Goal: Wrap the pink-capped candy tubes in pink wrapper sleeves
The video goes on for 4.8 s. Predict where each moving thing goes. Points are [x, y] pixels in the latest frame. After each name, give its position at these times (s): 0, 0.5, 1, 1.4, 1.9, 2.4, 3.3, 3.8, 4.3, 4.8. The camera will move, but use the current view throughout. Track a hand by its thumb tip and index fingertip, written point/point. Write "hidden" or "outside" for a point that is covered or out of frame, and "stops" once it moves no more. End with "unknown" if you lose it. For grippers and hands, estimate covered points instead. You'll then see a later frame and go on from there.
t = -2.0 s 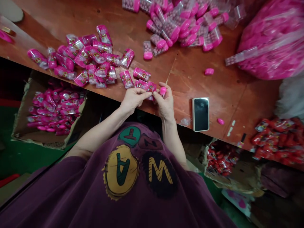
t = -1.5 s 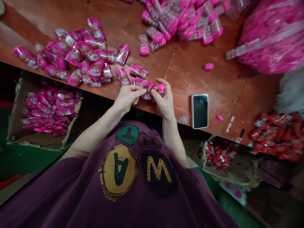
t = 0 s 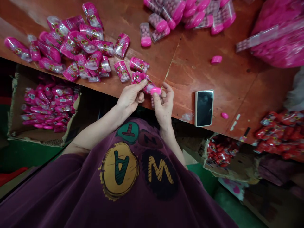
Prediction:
pink-capped candy tube: [155, 96] [156, 94] [155, 96] [152, 98] [152, 92] [149, 89] [140, 83] [110, 56] stops
pink wrapper sleeve: [147, 84] [146, 84] [147, 83] [146, 84] [147, 82] [145, 81] [140, 81] [110, 56] stops
pink wrapper sleeve: hidden hidden hidden hidden hidden hidden hidden [139, 79] [141, 80] [153, 73]
left hand: [149, 78]/[142, 88] [148, 75]/[142, 87] [150, 77]/[143, 89] [158, 86]/[150, 97] [158, 84]/[151, 98] [155, 84]/[149, 98] [146, 81]/[140, 91] [120, 61]/[121, 57] [140, 83]/[140, 80] [146, 80]/[145, 80]
right hand: [155, 92]/[161, 82] [156, 90]/[162, 80] [155, 92]/[161, 81] [150, 94]/[156, 80] [156, 94]/[154, 86] [153, 95]/[152, 86] [142, 90]/[143, 86] [139, 79]/[142, 76] [145, 81]/[143, 76] [157, 74]/[161, 61]

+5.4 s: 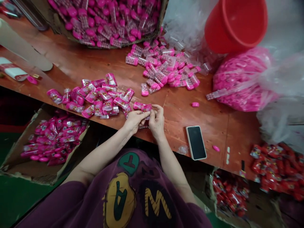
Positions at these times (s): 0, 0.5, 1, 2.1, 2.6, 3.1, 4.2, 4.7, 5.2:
pink-capped candy tube: [144, 89] [144, 90] [155, 100] [154, 129] [153, 128] [151, 128] [150, 124] [120, 85] [120, 85]
pink wrapper sleeve: [146, 110] [134, 108] [136, 109] [152, 118] [150, 119] [149, 121] [149, 122] [120, 85] [120, 85]
left hand: [153, 110]/[145, 117] [135, 102]/[127, 110] [137, 105]/[133, 110] [156, 117]/[152, 126] [156, 120]/[152, 128] [156, 123]/[150, 130] [154, 120]/[148, 128] [132, 111]/[133, 115] [136, 116]/[133, 124]
right hand: [151, 109]/[151, 105] [145, 88]/[142, 85] [152, 101]/[151, 98] [151, 130]/[158, 119] [149, 130]/[154, 120] [148, 130]/[153, 121] [150, 129]/[152, 123] [140, 127]/[137, 120] [143, 125]/[140, 123]

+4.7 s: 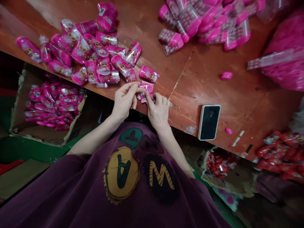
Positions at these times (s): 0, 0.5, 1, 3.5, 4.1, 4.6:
pink-capped candy tube: [170, 37] [170, 37] [170, 37] [174, 96] [169, 104] [165, 106]
pink wrapper sleeve: [146, 89] [147, 91] [151, 93] [118, 63] [157, 88] [160, 89]
left hand: [138, 80]/[140, 85] [143, 87]/[139, 97] [150, 87]/[149, 96] [102, 66]/[102, 76] [160, 78]/[153, 91] [174, 92]/[164, 106]
right hand: [147, 102]/[144, 92] [151, 99]/[148, 97] [155, 101]/[151, 97] [182, 90]/[173, 90] [170, 102]/[172, 91] [166, 106]/[170, 94]

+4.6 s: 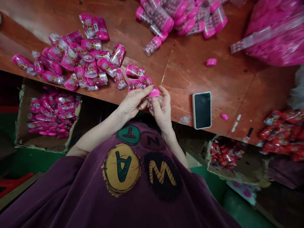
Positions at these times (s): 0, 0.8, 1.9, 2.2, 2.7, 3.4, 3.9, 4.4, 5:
pink-capped candy tube: [154, 99] [149, 95] [75, 36] [53, 19] stops
pink wrapper sleeve: [146, 83] [149, 90] [76, 37] [52, 19] stops
pink-capped candy tube: [152, 46] [152, 46] [152, 46] [152, 46] [152, 46] [154, 42] [147, 82] [146, 91] [143, 94]
pink wrapper sleeve: [134, 85] [134, 85] [136, 86] [136, 86] [143, 84] [139, 69] [139, 72] [139, 74] [136, 77]
left hand: [157, 82]/[152, 98] [155, 89]/[149, 100] [59, 48]/[92, 53] [127, 83]/[128, 88] [144, 82]/[136, 96] [138, 63]/[133, 75] [137, 65]/[134, 78] [136, 67]/[135, 84] [131, 67]/[131, 83]
right hand: [153, 98]/[157, 86] [153, 97]/[155, 88] [135, 95]/[136, 87] [137, 97]/[134, 93] [145, 90]/[148, 82] [149, 37]/[159, 32] [146, 84]/[154, 74] [143, 92]/[153, 82] [140, 94]/[149, 84]

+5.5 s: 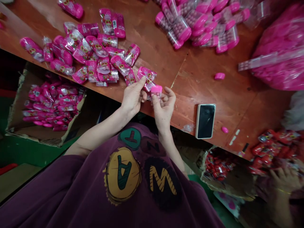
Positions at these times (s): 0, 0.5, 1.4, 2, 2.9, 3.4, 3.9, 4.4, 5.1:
pink-capped candy tube: [156, 94] [156, 95] [151, 89] [48, 14] stops
pink wrapper sleeve: [148, 80] [152, 81] [150, 87] [48, 14] stops
pink wrapper sleeve: hidden hidden hidden hidden [145, 90] [161, 85] [157, 63] [149, 69] [162, 86]
pink-capped candy tube: hidden hidden hidden hidden hidden hidden hidden [170, 52] [165, 59]
pink wrapper sleeve: hidden hidden hidden [150, 91] [166, 83] stops
left hand: [148, 71]/[144, 88] [160, 82]/[153, 95] [152, 81]/[146, 92] [145, 88]/[145, 93] [148, 83]/[147, 89] [162, 84]/[153, 95] [162, 58]/[153, 72] [149, 69]/[142, 79] [163, 79]/[152, 90]
right hand: [153, 95]/[162, 88] [153, 96]/[162, 88] [152, 94]/[155, 86] [147, 101]/[148, 89] [154, 97]/[153, 100] [160, 93]/[167, 83] [162, 62]/[159, 58] [180, 57]/[178, 46] [180, 98]/[170, 101]

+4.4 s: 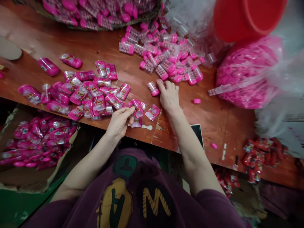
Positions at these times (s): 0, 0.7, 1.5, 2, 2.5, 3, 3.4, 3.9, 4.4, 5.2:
pink-capped candy tube: hidden [160, 130] [152, 131] [151, 130] [151, 129] [148, 124] [113, 96] [89, 64] stops
pink wrapper sleeve: [137, 108] [148, 114] [146, 117] [147, 120] [146, 118] [147, 120] [113, 96] [89, 64] stops
pink wrapper sleeve: [152, 113] [152, 113] [152, 113] [152, 113] [152, 113] [152, 113] [151, 113] [148, 114] [150, 119] [149, 114]
left hand: [138, 107]/[133, 113] [150, 113]/[142, 122] [149, 114]/[143, 127] [158, 125]/[151, 134] [156, 125]/[150, 136] [152, 124]/[147, 132] [112, 98]/[125, 108] [148, 119]/[146, 123] [151, 121]/[145, 127] [156, 114]/[147, 123]
right hand: [161, 90]/[158, 82] [167, 128]/[159, 129] [153, 128]/[152, 129] [152, 130]/[152, 120] [155, 131]/[151, 120] [152, 130]/[152, 121] [150, 122]/[150, 113] [151, 121]/[148, 114] [154, 120]/[155, 114] [153, 114]/[152, 109]

